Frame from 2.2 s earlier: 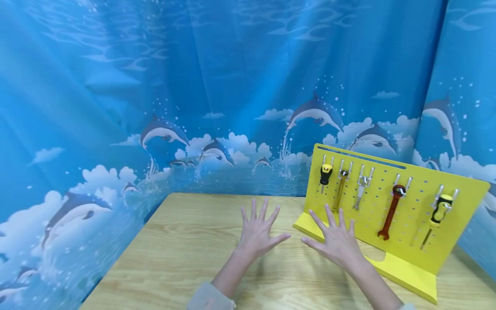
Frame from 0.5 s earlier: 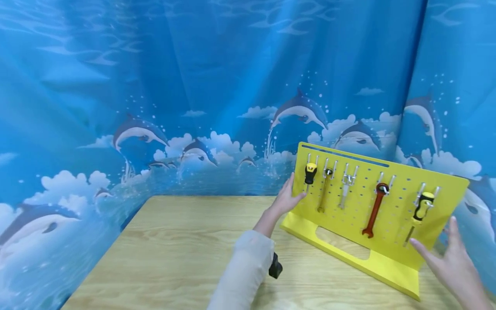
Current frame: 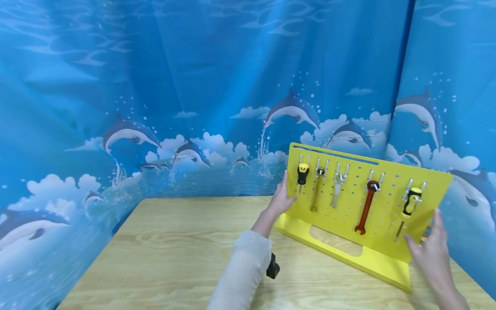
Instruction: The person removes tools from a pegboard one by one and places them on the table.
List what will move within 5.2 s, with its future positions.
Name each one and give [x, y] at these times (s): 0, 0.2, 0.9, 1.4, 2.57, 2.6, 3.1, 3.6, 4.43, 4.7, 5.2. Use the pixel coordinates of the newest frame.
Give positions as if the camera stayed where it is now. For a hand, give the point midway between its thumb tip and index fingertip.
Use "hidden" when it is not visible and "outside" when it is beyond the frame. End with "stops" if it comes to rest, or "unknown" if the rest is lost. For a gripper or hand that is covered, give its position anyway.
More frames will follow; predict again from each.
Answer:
yellow pegboard tool stand: [356, 209] [355, 210] [347, 211] [342, 212] [322, 216] [322, 216] [309, 218] [299, 219] [278, 222] [273, 222] [264, 223]
stubby black and yellow screwdriver: [302, 176] [300, 179] [295, 185] [291, 189] [272, 196] [272, 196] [259, 199] [249, 201] [227, 204] [222, 205] [214, 206]
gold combination wrench: [317, 190] [316, 192] [311, 198] [307, 201] [290, 207] [290, 207] [277, 210] [266, 211] [246, 214] [242, 214] [234, 215]
left hand: [290, 182] [288, 183] [281, 189] [276, 194] [257, 201] [256, 201] [243, 203] [232, 206] [212, 210] [207, 211] [198, 212]
right hand: [423, 224] [422, 222] [415, 218] [410, 217] [387, 215] [386, 215] [371, 214] [361, 214] [340, 214] [336, 214] [327, 215]

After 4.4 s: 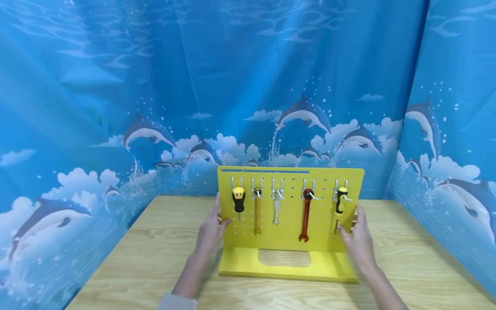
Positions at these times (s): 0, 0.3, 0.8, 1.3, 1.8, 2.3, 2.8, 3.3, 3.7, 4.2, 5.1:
yellow pegboard tool stand: [288, 220] [283, 221] [275, 222] [265, 222] [255, 223] [244, 223] [235, 223] [228, 223] [224, 223] stops
stubby black and yellow screwdriver: [239, 201] [235, 203] [226, 203] [216, 204] [204, 205] [193, 206] [184, 207] [176, 207] [172, 208] [168, 208] [168, 208]
gold combination wrench: [257, 212] [253, 212] [245, 213] [235, 213] [225, 215] [214, 215] [206, 216] [198, 216] [195, 216] [190, 217] [190, 216]
left hand: [224, 207] [220, 208] [211, 209] [200, 210] [189, 211] [178, 212] [170, 212] [163, 212] [159, 212] [155, 212] [150, 210]
right hand: [350, 217] [346, 216] [336, 216] [327, 216] [316, 216] [304, 216] [295, 215] [288, 215] [284, 215] [280, 215] [276, 213]

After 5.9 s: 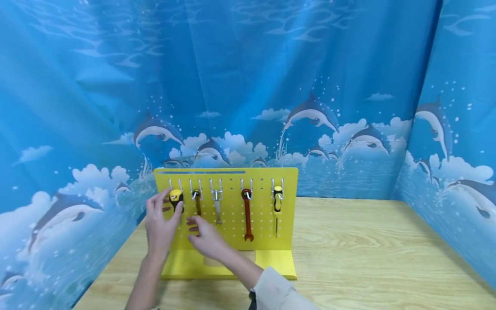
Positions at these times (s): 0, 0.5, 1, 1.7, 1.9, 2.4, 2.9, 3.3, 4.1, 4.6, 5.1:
stubby black and yellow screwdriver: [177, 204] [177, 204] [176, 206] [176, 210] [177, 209] [188, 214] [210, 221] [230, 224] [266, 231] [286, 234] [303, 237]
left hand: [175, 197] [176, 196] [175, 197] [174, 199] [176, 199] [184, 204] [206, 211] [227, 214] [264, 222] [285, 225] [302, 227]
right hand: [185, 229] [177, 228] [178, 230] [177, 232] [180, 232] [190, 236] [212, 243] [232, 247] [269, 254] [288, 256] [303, 258]

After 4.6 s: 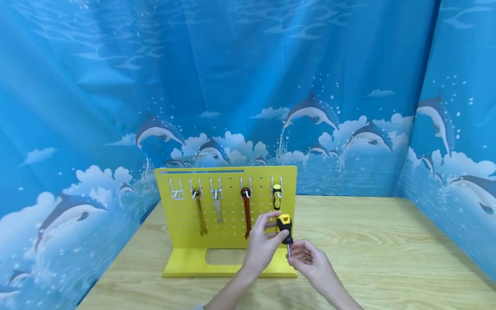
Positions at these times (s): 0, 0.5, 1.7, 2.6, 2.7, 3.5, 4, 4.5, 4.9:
stubby black and yellow screwdriver: [286, 232] [302, 235] [313, 247] [311, 255] stops
left hand: [284, 223] [301, 225] [310, 240] [308, 248] stops
right hand: [288, 254] [303, 256] [314, 266] [315, 274] [315, 274] [315, 273] [315, 273] [318, 269] [317, 267]

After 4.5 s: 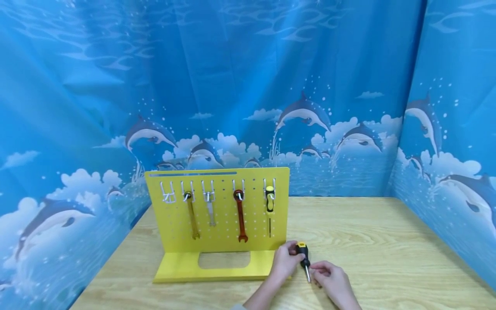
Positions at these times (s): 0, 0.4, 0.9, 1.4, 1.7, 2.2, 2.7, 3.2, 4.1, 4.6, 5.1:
gold combination wrench: [192, 215] [192, 215] [192, 215] [192, 215] [192, 215] [192, 215] [192, 215] [193, 216] [197, 226] [198, 229] [211, 228]
left hand: [301, 249] [299, 250] [297, 252] [280, 246] [262, 240] [222, 229] [191, 215] [190, 212] [185, 209] [186, 210] [201, 209]
right hand: [312, 270] [311, 268] [309, 266] [297, 258] [280, 250] [246, 240] [212, 237] [201, 236] [202, 249] [204, 252] [217, 254]

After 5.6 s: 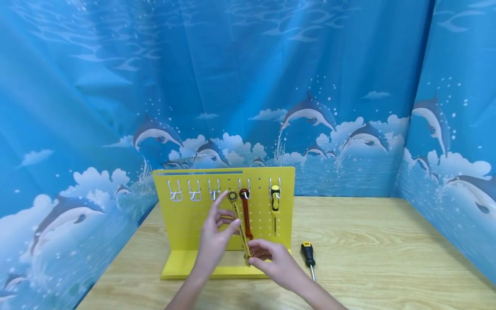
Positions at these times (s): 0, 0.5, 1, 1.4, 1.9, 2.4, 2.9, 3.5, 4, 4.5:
gold combination wrench: [240, 229] [269, 233] [293, 238] [310, 241] [325, 240] [325, 243] [324, 248] [322, 252] stops
left hand: [233, 207] [263, 208] [289, 215] [308, 217] [322, 216] [320, 214] [318, 219] [317, 226] [316, 229] [316, 232]
right hand: [244, 255] [270, 259] [294, 266] [312, 269] [327, 266] [330, 265] [330, 267] [328, 272] stops

